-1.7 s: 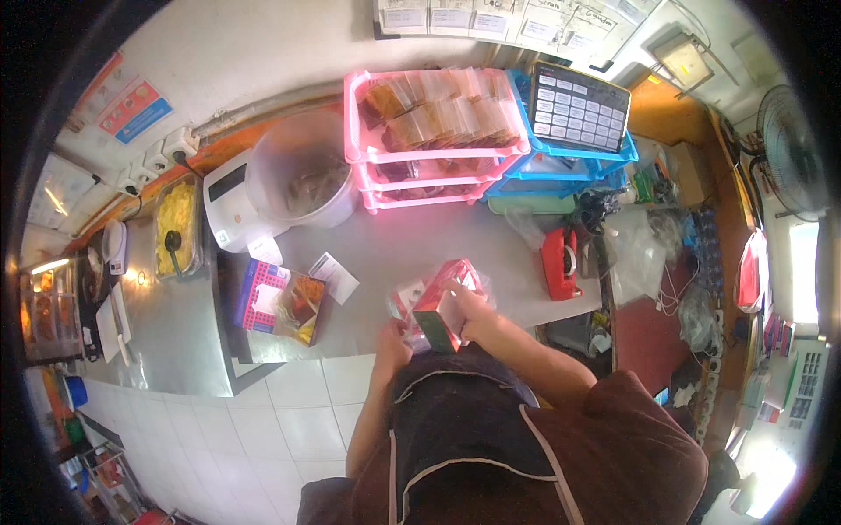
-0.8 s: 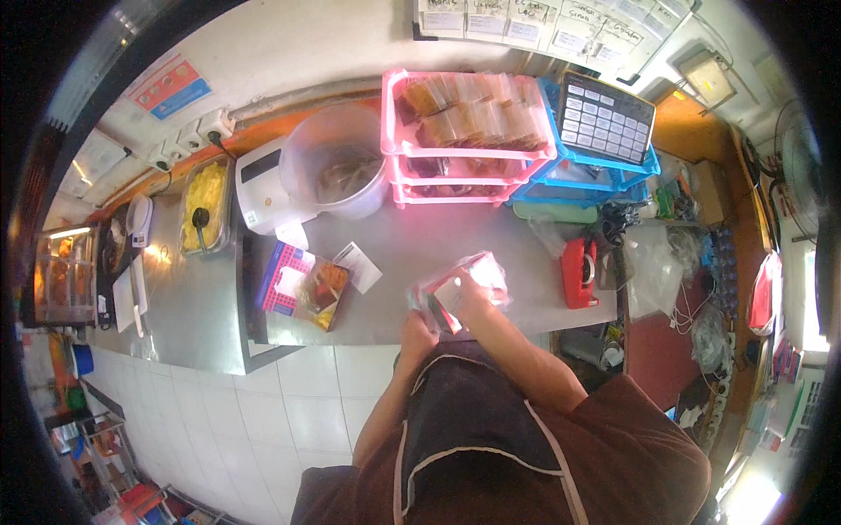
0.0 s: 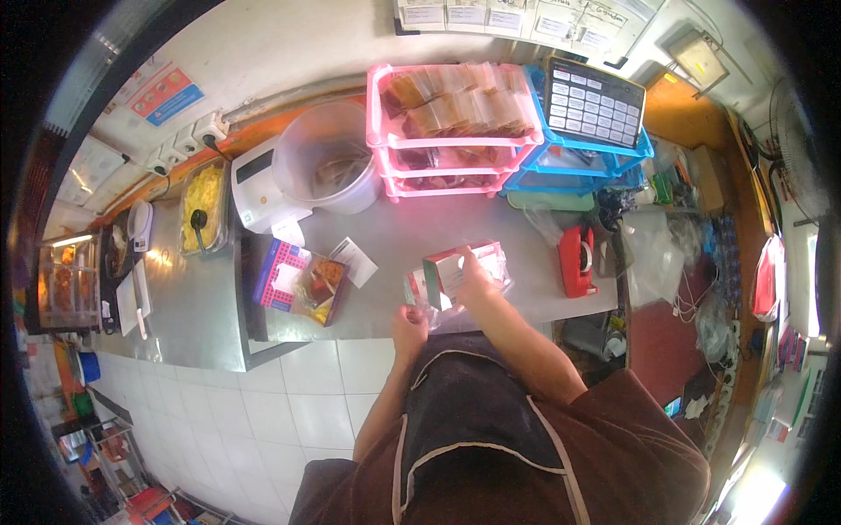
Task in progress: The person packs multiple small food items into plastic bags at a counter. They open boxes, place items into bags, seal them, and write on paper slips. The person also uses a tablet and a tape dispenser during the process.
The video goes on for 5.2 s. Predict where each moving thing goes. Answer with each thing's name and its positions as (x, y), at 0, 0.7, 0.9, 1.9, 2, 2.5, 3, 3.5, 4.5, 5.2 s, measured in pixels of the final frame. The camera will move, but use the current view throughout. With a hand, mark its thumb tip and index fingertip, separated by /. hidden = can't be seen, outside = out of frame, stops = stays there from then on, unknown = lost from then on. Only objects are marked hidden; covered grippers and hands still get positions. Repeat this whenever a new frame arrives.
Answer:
red and white food box: (460, 273) (454, 269) (454, 269) (450, 271) (453, 271) (462, 268) (460, 267) (455, 272) (452, 273) (478, 268)
clear plastic bag: (452, 286) (448, 275) (448, 275) (447, 272) (449, 274) (453, 274) (454, 274) (452, 273) (449, 274) (477, 269)
left hand: (422, 315)/(416, 312) (398, 263)/(396, 265) (400, 267)/(403, 270) (426, 307)/(416, 300) (428, 308)/(418, 300) (414, 302)/(409, 299) (429, 298)/(416, 290) (411, 275)/(405, 272) (409, 265)/(409, 254) (431, 259)/(428, 242)
right hand: (459, 246)/(456, 257) (449, 251)/(449, 261) (446, 250)/(444, 259) (431, 250)/(426, 257) (433, 251)/(428, 258) (450, 241)/(449, 255) (452, 236)/(449, 250) (442, 253)/(437, 258) (489, 254)/(490, 258) (537, 275)/(535, 266)

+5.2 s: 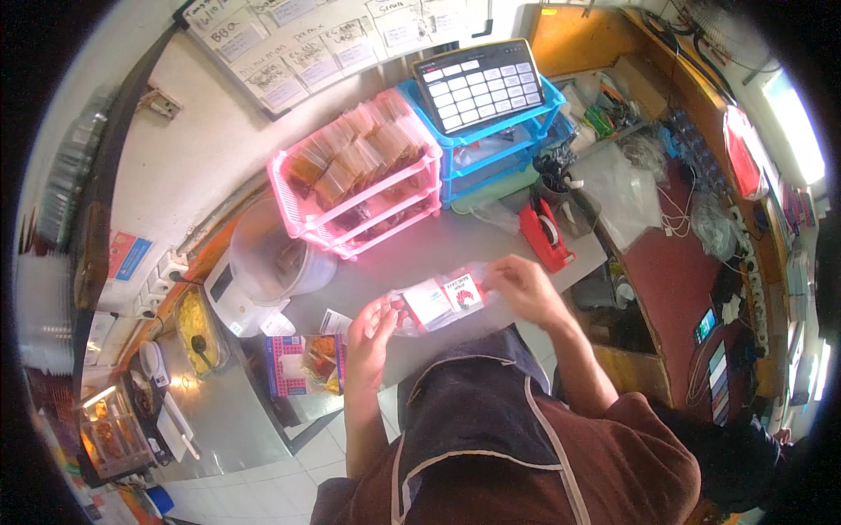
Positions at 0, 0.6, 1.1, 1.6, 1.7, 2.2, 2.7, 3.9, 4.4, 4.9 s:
red and white food box: (440, 301) (451, 294) (453, 289) (446, 285) (438, 282) (474, 280) (549, 212) (512, 244) (456, 292) (464, 288)
clear plastic bag: (439, 302) (443, 297) (435, 295) (437, 287) (431, 284) (466, 281) (534, 206) (502, 242) (449, 288) (463, 291)
left hand: (392, 312)/(388, 296) (426, 306)/(427, 300) (433, 314)/(426, 268) (457, 284)/(443, 249) (467, 279)/(453, 247) (500, 251)/(489, 240) (530, 147)/(534, 167) (443, 154)/(447, 170) (428, 278)/(418, 271) (457, 288)/(450, 285)
right hand: (498, 282)/(495, 272) (437, 324)/(423, 287) (422, 321)/(411, 289) (457, 293)/(463, 259) (417, 282)/(413, 249) (428, 287)/(427, 261) (526, 244)/(590, 219) (523, 321)/(601, 252) (482, 290)/(475, 295) (556, 209)/(555, 209)

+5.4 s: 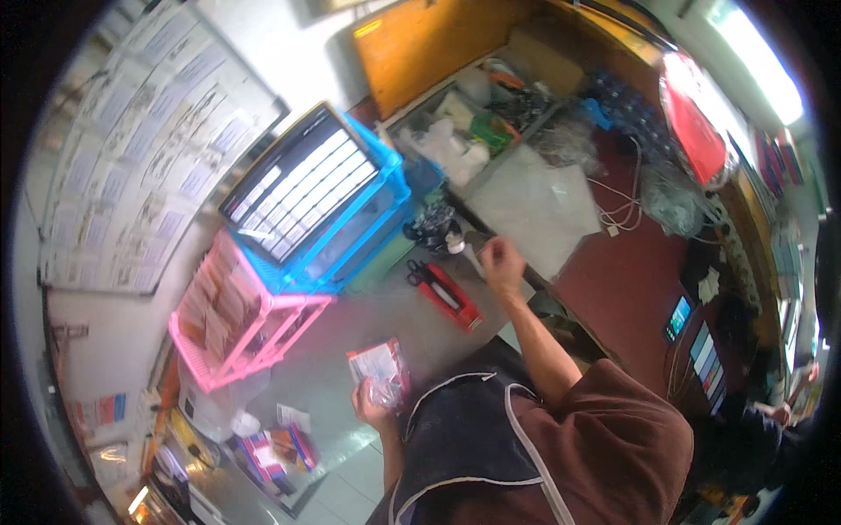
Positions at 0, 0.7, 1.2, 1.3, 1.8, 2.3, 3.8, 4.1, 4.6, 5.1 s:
small plastic spoon: (473, 259) (376, 365) (375, 367) (375, 367) hidden hidden hidden hidden hidden hidden
left hand: (384, 385)/(367, 379) (379, 384)/(373, 375) (379, 386)/(372, 374) (377, 387)/(371, 375) (369, 378)/(365, 373) (370, 384)/(366, 382) (368, 385)/(367, 391) (380, 390)/(371, 395) (381, 386)/(377, 394) (368, 379)/(367, 385)
right hand: (488, 246)/(492, 242) (380, 371)/(373, 367) (379, 372)/(375, 367) (380, 372)/(374, 368) (387, 377)/(382, 372) (377, 383)/(371, 377) (382, 387)/(378, 378) (380, 384)/(376, 377) (374, 368)/(376, 364) (385, 367)/(387, 366)

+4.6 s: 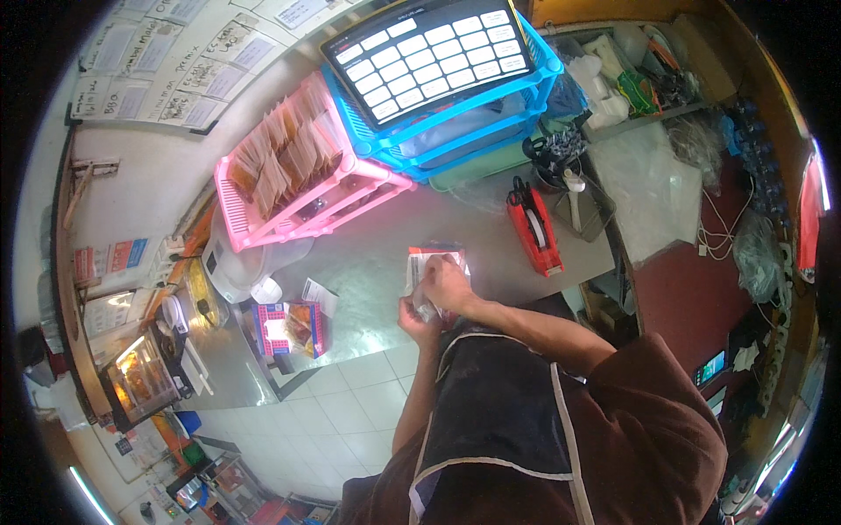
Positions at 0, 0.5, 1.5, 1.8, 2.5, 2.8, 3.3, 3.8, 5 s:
red and white food box: (435, 278) (435, 278) (583, 293) (683, 320) stops
clear plastic bag: (430, 287) (427, 280) (588, 294) (684, 321) stops
left hand: (428, 295)/(420, 302) (416, 283)/(413, 288) (545, 307)/(540, 294) (665, 314)/(664, 302) (315, 326)/(310, 317) (337, 370)/(345, 381) (338, 340)/(341, 350) (348, 328)/(352, 337) (348, 333)/(351, 344)
right hand: (427, 274)/(431, 270) (440, 277)/(442, 276) (609, 317)/(623, 296) (690, 340)/(696, 330) (372, 105)/(365, 64) (341, 88)/(345, 45) (428, 97)/(424, 63) (346, 82)/(345, 47) (419, 93)/(411, 69)

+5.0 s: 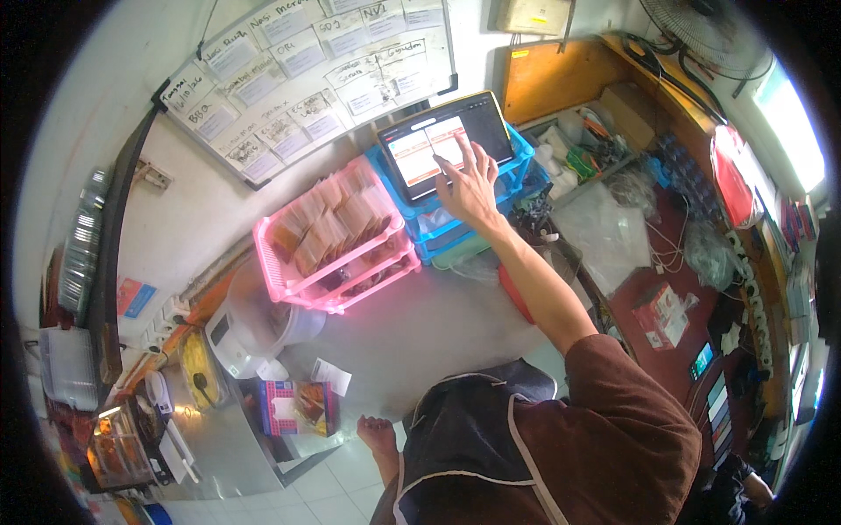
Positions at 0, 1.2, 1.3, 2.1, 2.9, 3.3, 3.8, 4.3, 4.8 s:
open blue and pink meal box: (297, 408) (308, 405) (307, 401) (422, 330) (433, 309) stops
white printed paper slip: (331, 377) (343, 377) (345, 375) (480, 337) (445, 374) (464, 370) stops
black pen: hidden hidden hidden hidden hidden (552, 264) (491, 357) (488, 358) (474, 368)
left hand: (361, 415)/(366, 425) (326, 431)/(312, 424) (327, 430)/(312, 421) (402, 362)/(388, 351) (455, 382)/(440, 368) (473, 383)/(454, 361) (480, 383)/(448, 356) (482, 383)/(449, 354) (476, 388)/(445, 352)
right hand: (441, 180)/(436, 161) (360, 373)/(363, 368) (362, 371)/(364, 368) (486, 340)/(488, 344) (522, 260)/(525, 256) (541, 257)/(543, 252) (492, 340)/(485, 361) (478, 365)/(477, 364) (464, 376)/(461, 369)

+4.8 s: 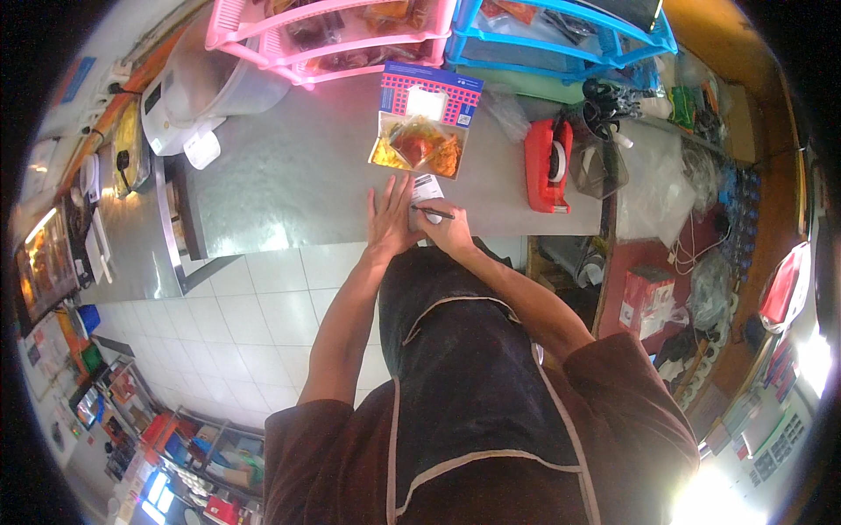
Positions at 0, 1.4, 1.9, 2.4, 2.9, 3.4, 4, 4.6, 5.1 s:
black pen: (435, 213) (445, 209) (448, 211) (446, 213) (447, 215) (453, 212) (453, 217) stops
right hand: (419, 216)/(420, 206) (429, 211)/(430, 205) (432, 211)/(433, 205) (429, 214)/(431, 208) (431, 216)/(433, 210) (437, 212)/(439, 206) (435, 218)/(437, 212) stops

